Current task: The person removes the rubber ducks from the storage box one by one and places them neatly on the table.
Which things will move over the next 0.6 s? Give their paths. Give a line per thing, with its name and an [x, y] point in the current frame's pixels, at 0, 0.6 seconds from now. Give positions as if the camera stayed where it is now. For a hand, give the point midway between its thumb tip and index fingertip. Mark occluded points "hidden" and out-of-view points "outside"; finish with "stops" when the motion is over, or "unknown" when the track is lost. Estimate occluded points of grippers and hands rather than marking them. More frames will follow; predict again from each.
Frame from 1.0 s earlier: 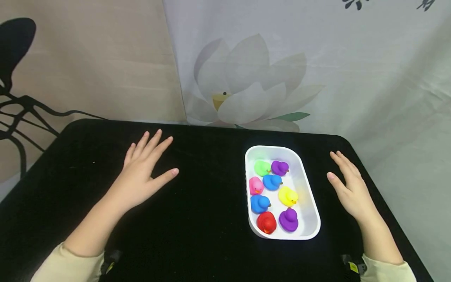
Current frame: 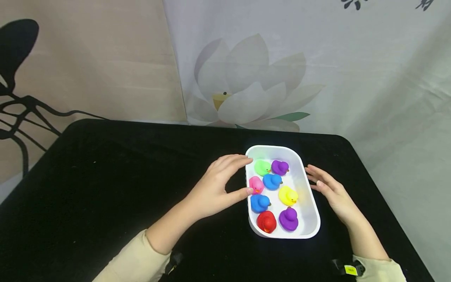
left hand: [248, 176] [282, 188]

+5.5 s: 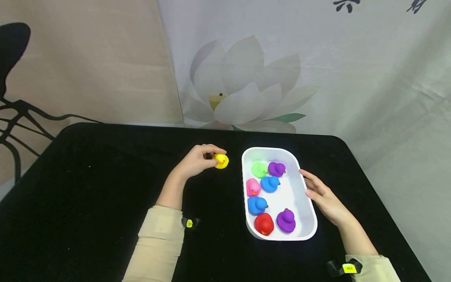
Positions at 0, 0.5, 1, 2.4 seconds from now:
left hand: [218, 157] [215, 161] [215, 163] [261, 177]

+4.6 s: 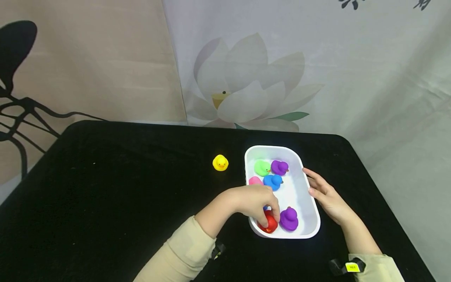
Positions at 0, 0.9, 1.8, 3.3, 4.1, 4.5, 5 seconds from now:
red rubber duck: [268, 222] [274, 199] [237, 160] [204, 159] [203, 162] stops
left hand: [269, 224] [275, 199] [237, 158] [200, 154] [200, 159] [199, 159] [205, 153]

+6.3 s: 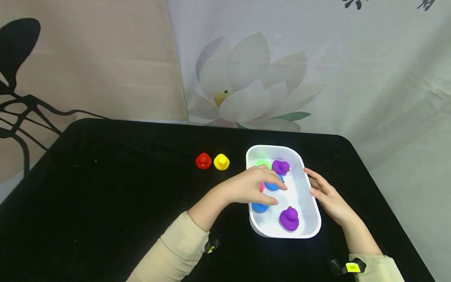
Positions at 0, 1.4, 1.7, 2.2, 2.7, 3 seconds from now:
purple rubber duck: [289, 219] [289, 219] [290, 218] [292, 215] [290, 204] hidden
left hand: [278, 196] [289, 216] [289, 216] [291, 212] [289, 201] unknown

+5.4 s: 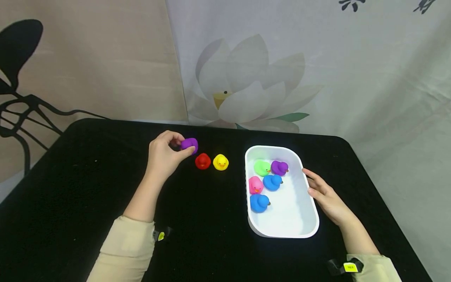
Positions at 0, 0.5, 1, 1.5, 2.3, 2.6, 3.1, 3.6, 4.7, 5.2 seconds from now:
purple rubber duck: [189, 146] [183, 149] [183, 154] [186, 158] stops
left hand: [184, 144] [178, 146] [179, 151] [181, 155] [181, 157] [181, 156] [187, 148] [213, 154] [261, 195] [263, 199]

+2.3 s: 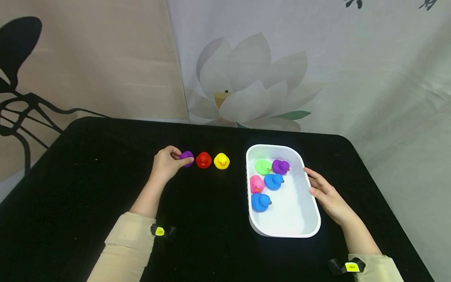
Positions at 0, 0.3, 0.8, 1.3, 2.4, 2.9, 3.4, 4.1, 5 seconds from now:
blue rubber duck: [261, 202] [261, 202] [261, 202] [261, 202] [261, 202] [261, 202] [262, 202] [265, 198] [261, 181]
left hand: [182, 156] [182, 155] [188, 148] [214, 154] [262, 195] [264, 199] [264, 201] [267, 196] [264, 179]

